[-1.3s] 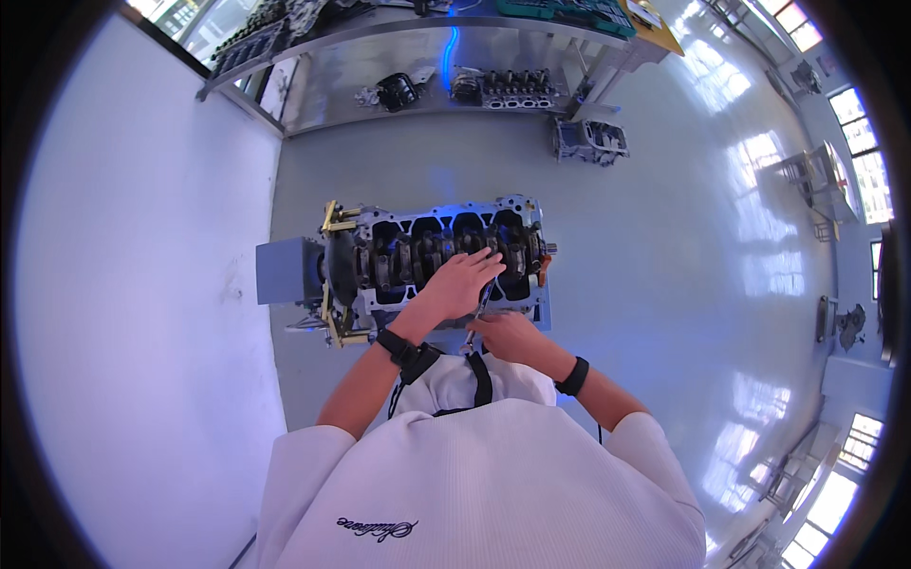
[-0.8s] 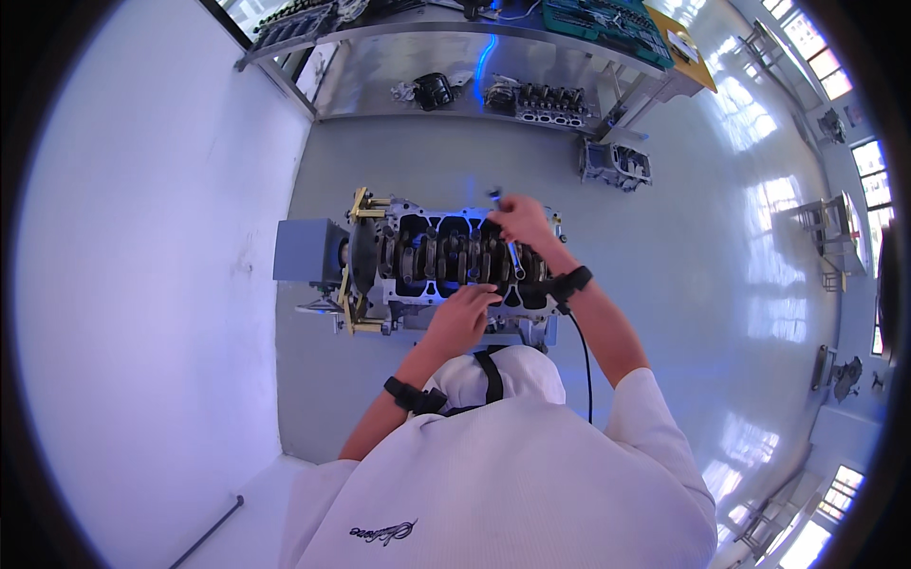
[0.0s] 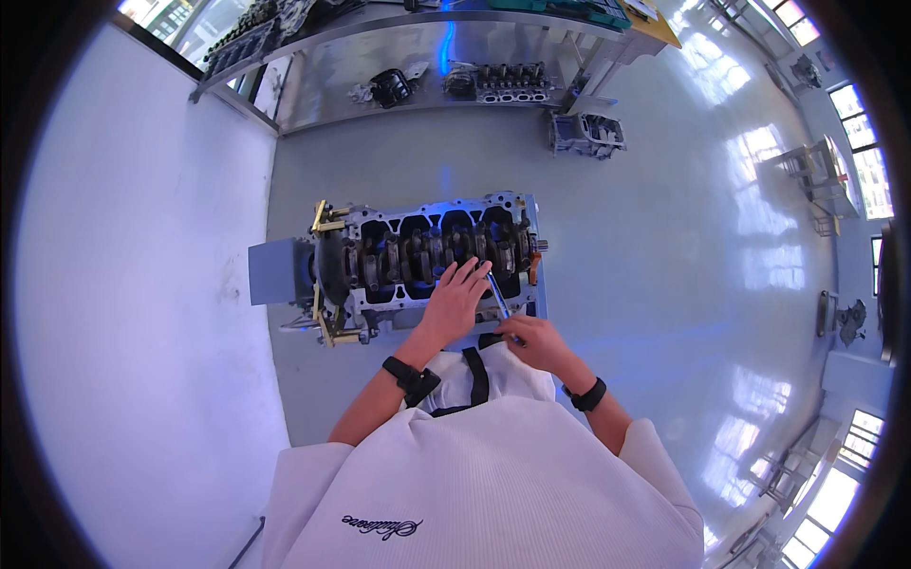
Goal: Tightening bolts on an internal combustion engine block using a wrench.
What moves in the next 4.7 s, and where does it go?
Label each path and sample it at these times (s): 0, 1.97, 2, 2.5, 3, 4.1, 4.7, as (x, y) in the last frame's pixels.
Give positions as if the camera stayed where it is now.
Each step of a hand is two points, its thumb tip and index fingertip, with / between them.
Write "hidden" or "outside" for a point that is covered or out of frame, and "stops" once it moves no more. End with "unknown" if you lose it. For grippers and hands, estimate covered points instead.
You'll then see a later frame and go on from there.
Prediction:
silver wrench: (503, 304) (440, 243) (448, 236) (527, 264) (483, 303) (442, 248) (524, 231)
left hand: (475, 297)/(486, 286) (415, 300)/(409, 282) (418, 299)/(410, 280) (478, 311)/(483, 298) (435, 325)/(439, 315) (463, 304)/(465, 282) (470, 299)/(470, 283)
right hand: (510, 344)/(502, 329) (431, 252)/(432, 245) (432, 239)/(435, 232) (551, 255)/(560, 258) (491, 345)/(481, 338) (433, 251)/(433, 243) (531, 216)/(532, 216)

